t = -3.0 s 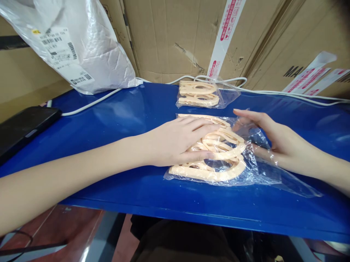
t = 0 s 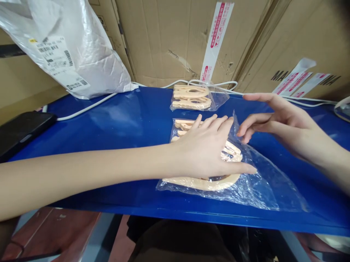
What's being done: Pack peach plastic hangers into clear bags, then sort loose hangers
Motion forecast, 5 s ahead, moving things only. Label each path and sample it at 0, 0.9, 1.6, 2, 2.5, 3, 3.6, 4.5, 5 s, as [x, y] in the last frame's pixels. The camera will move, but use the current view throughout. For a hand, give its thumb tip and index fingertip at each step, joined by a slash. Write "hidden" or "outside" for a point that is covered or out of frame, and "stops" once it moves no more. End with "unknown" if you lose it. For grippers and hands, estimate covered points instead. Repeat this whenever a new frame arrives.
clear plastic bag: [230, 178] [229, 162] [229, 163] [229, 162] [228, 162] [225, 162] [222, 161] [220, 155] [220, 150]
bunch of peach folding hangers: [207, 154] [206, 152] [207, 153] [207, 153] [206, 153] [206, 153] [205, 153] [203, 147] [205, 144]
left hand: [255, 169]/[234, 122] [231, 199]/[242, 174] [233, 212]/[242, 170] [233, 211]/[247, 165] [233, 208]/[243, 163] [228, 200]/[240, 164] [228, 200]/[234, 164] [224, 174]/[226, 163] [228, 185]/[225, 178]
right hand: [252, 123]/[242, 99] [229, 139]/[219, 127] [233, 130]/[225, 131] [235, 133]/[228, 127] [242, 123]/[234, 122] [237, 127]/[231, 127] [229, 140]/[212, 132] [228, 138]/[226, 121] [229, 139]/[222, 122]

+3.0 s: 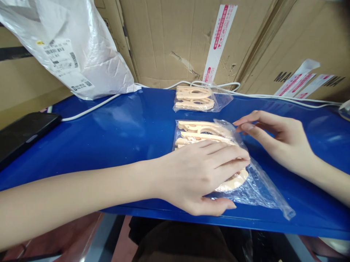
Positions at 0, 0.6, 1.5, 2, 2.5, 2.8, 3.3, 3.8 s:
clear plastic bag: [231, 164] [227, 163] [225, 156] [225, 151] [219, 142] [225, 148] [228, 137] [249, 85]
bunch of peach folding hangers: [211, 154] [209, 154] [207, 148] [209, 145] [205, 140] [210, 146] [216, 137] [243, 81]
left hand: [235, 202]/[246, 166] [234, 202]/[240, 166] [230, 176]/[231, 165] [235, 187]/[231, 180] [232, 179]/[232, 174] [241, 192]/[235, 190] [238, 187]/[253, 173] [211, 153]/[211, 132]
right hand: [242, 129]/[236, 128] [234, 142]/[216, 133] [233, 140]/[230, 122] [235, 141]/[227, 124] [231, 150]/[233, 112] [228, 152]/[227, 112] [232, 144]/[225, 108] [256, 80]/[266, 46]

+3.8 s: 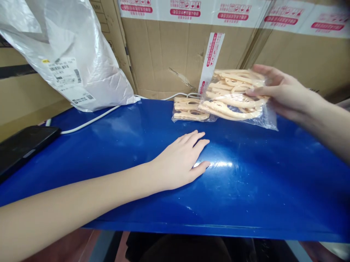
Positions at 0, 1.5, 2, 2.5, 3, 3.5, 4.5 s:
clear plastic bag: [240, 99] [192, 102] [192, 101] [198, 101] [202, 101] [204, 103] [204, 103]
bunch of peach folding hangers: [234, 95] [187, 101] [188, 101] [195, 101] [197, 100] stops
left hand: [209, 162]/[209, 141] [209, 155]/[203, 131] [184, 113]/[182, 101] unknown
right hand: [245, 95]/[251, 67] [194, 96]/[197, 90] [195, 94]/[194, 86] [199, 95]/[200, 87] [201, 99]/[200, 89] [211, 100]/[209, 91] [204, 152]/[193, 138]

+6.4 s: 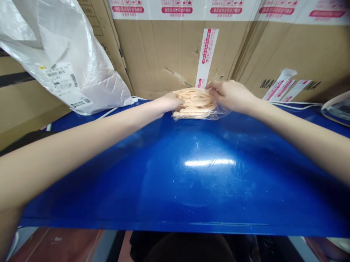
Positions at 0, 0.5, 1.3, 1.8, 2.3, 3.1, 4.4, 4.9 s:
clear plastic bag: [201, 101] [200, 99] [203, 135] [205, 150] [198, 152] [149, 158] [240, 105] [255, 113]
bunch of peach folding hangers: [195, 100] [197, 99] [199, 137] [202, 149] [198, 153] [210, 158] stops
left hand: [185, 103]/[187, 101] [183, 90]/[182, 84] [174, 106]/[181, 106] [185, 122]/[193, 121] [177, 126]/[182, 125] [137, 122]/[142, 111] [200, 87]/[203, 67] unknown
right hand: [211, 95]/[206, 92] [212, 90]/[209, 86] [226, 130]/[225, 123] [210, 147]/[203, 120] [202, 147]/[198, 122] [207, 147]/[209, 132] [273, 81]/[259, 91] [269, 92]/[278, 81]

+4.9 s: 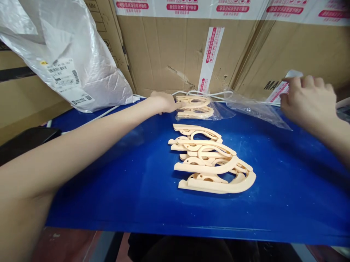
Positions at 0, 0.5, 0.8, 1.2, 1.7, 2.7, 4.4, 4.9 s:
clear plastic bag: [203, 108] [205, 107] [206, 106] [206, 105] [205, 107] [194, 125] hidden [264, 51]
bunch of peach folding hangers: [195, 108] [198, 107] [200, 107] [202, 104] [202, 106] [186, 123] [198, 135] [192, 133]
right hand: [275, 93]/[284, 82] [232, 123]/[228, 114] [229, 123]/[219, 110] [212, 115]/[202, 104] [212, 107]/[205, 105] [221, 97]/[207, 103] [215, 120]/[221, 128] [285, 76]/[274, 85]

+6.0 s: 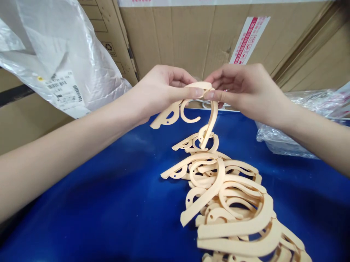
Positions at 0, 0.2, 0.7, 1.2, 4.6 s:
peach folding hanger: [192, 98] [228, 71] [243, 61] [242, 95] [220, 105]
left hand: [204, 94]/[203, 94] [201, 85]/[198, 87] [205, 46]/[229, 65] [218, 78]/[219, 88] [227, 84]/[220, 94]
right hand: [205, 95]/[204, 88] [244, 66]/[244, 67] [240, 61]/[240, 70] [235, 73]/[235, 72] [225, 107]/[233, 108]

